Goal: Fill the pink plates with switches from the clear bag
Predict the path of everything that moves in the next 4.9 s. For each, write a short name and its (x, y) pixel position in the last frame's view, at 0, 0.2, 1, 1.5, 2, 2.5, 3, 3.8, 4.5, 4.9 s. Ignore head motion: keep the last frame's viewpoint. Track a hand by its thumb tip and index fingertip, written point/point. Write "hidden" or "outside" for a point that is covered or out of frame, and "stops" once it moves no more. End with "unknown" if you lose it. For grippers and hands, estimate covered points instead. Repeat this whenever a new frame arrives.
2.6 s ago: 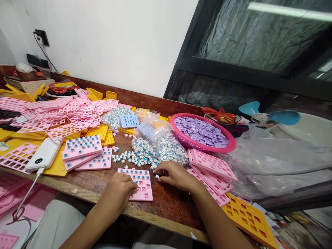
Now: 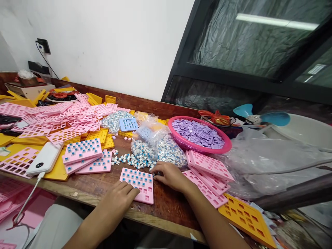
pink plate with blue switches: (136, 185) (136, 186) (137, 184) (145, 187) (145, 188) (146, 188) (143, 187) (138, 188) (131, 185) (131, 185)
small blue and white switch: (154, 174) (155, 174) (147, 185) hidden hidden hidden hidden hidden hidden hidden
small blue and white switch: hidden hidden hidden hidden hidden hidden hidden (126, 164) (146, 180) (146, 186)
left hand: (131, 198)/(139, 197) (131, 197)/(140, 196) (132, 191)/(133, 194) (135, 183)/(137, 182) (115, 166)/(118, 166) (125, 174)/(126, 176) (142, 198)/(141, 195) (136, 202)/(136, 195) (142, 193)/(143, 190) (141, 189)/(143, 191)
right hand: (155, 176)/(152, 175) (154, 175)/(153, 174) (145, 187)/(146, 183) (146, 197)/(151, 191) (150, 192)/(153, 194) (151, 192)/(155, 193) (150, 189)/(152, 194) (124, 169)/(127, 165) (145, 180)/(144, 179) (147, 187)/(145, 185)

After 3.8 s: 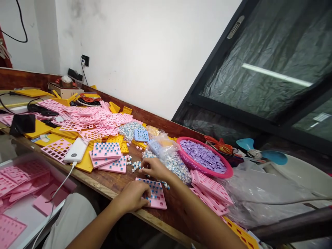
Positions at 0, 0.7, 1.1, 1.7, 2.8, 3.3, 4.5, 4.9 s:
pink plate with blue switches: (150, 193) (143, 190) (142, 190) (142, 191) (142, 190) (142, 190) (142, 186) (141, 185)
small blue and white switch: (141, 169) (158, 187) (157, 192) hidden hidden hidden hidden hidden
small blue and white switch: hidden hidden hidden hidden hidden (161, 180) (157, 193) hidden
left hand: (148, 204)/(148, 198) (153, 198)/(154, 196) (153, 195)/(154, 197) (152, 195)/(153, 196) (151, 202)/(150, 199) (153, 211)/(156, 199) (155, 200)/(151, 177) (152, 201)/(146, 174)
right hand: (140, 173)/(142, 171) (157, 187)/(156, 186) (158, 194)/(156, 191) (158, 193)/(156, 193) (158, 193)/(156, 195) (164, 182)/(160, 178) (156, 195)/(156, 193) (155, 192)/(153, 191)

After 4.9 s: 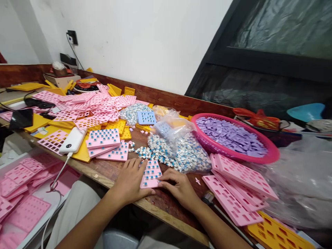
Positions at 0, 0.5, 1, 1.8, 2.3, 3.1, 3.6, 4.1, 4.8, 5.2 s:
pink plate with blue switches: (144, 174) (143, 174) (142, 175) (104, 135) stops
pink plate with square sockets: (245, 176) (245, 176) (245, 176) (245, 176) (245, 177) (156, 192) (153, 193) (155, 183) stops
left hand: (155, 192)/(149, 163) (153, 189)/(147, 161) (153, 188)/(147, 162) (116, 144)/(107, 128) unknown
right hand: (158, 182)/(157, 181) (157, 180)/(156, 181) (157, 180)/(158, 182) (183, 161)/(182, 164) (223, 173)/(226, 159) (152, 223)/(146, 191) (177, 181)/(172, 178) (159, 184)/(158, 180) (157, 173)/(153, 169) (146, 170)/(143, 166)

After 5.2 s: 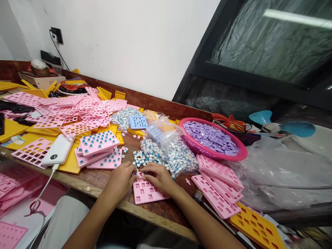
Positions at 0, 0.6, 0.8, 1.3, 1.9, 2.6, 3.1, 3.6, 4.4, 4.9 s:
pink plate with square sockets: (150, 187) (150, 189) (150, 189) (142, 189) (152, 193) (155, 195) stops
small blue and white switch: hidden hidden hidden hidden hidden (152, 174) (149, 179) (146, 180) (145, 179) hidden
left hand: (135, 176)/(136, 176) (136, 173)/(137, 177) (136, 174)/(136, 178) (137, 184)/(140, 183) (132, 172)/(139, 166) (139, 183)/(139, 183) (142, 188)/(146, 190) (139, 186)/(146, 181) (138, 184)/(143, 184) (130, 172)/(140, 163)
right hand: (142, 177)/(139, 173) (142, 176)/(138, 173) (142, 176)/(138, 176) (143, 179)/(137, 177) (142, 170)/(136, 165) (153, 174)/(149, 172) (152, 180)/(148, 181) (152, 180)/(148, 180) (153, 178)/(151, 182) (147, 176)/(142, 172)

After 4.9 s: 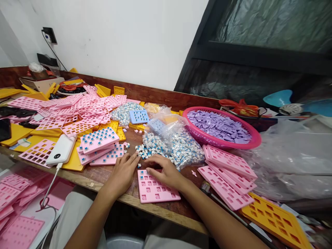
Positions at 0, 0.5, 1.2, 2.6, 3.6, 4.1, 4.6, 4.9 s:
small blue and white switch: hidden hidden hidden hidden hidden (164, 153) (163, 163) (163, 166)
left hand: (132, 166)/(142, 156) (134, 165)/(140, 165) (148, 175)/(152, 174) (147, 174)/(152, 177) (128, 158)/(134, 152) (126, 159)/(132, 160) (143, 173)/(147, 173) (147, 179)/(153, 178)
right hand: (149, 169)/(144, 165) (150, 166)/(141, 166) (157, 164)/(155, 161) (159, 170)/(158, 171) (160, 160)/(158, 158) (165, 156)/(163, 154) (163, 167)/(161, 164) (165, 169)/(161, 166)

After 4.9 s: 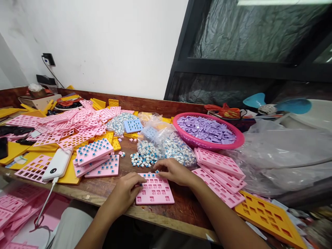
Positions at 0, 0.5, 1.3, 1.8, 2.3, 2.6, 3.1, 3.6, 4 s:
left hand: (141, 186)/(147, 184) (142, 185)/(144, 186) (140, 183)/(142, 188) (140, 183)/(141, 186) (137, 186)/(142, 187) (138, 184)/(140, 188) (138, 182)/(140, 189) (145, 202)/(142, 189) (146, 196)/(142, 190)
right hand: (159, 174)/(155, 172) (158, 176)/(157, 177) (156, 174)/(157, 175) (156, 173)/(156, 175) (161, 165)/(160, 167) (163, 167)/(157, 168) (154, 167)/(154, 166) (160, 169)/(159, 172) (163, 172)/(162, 175)

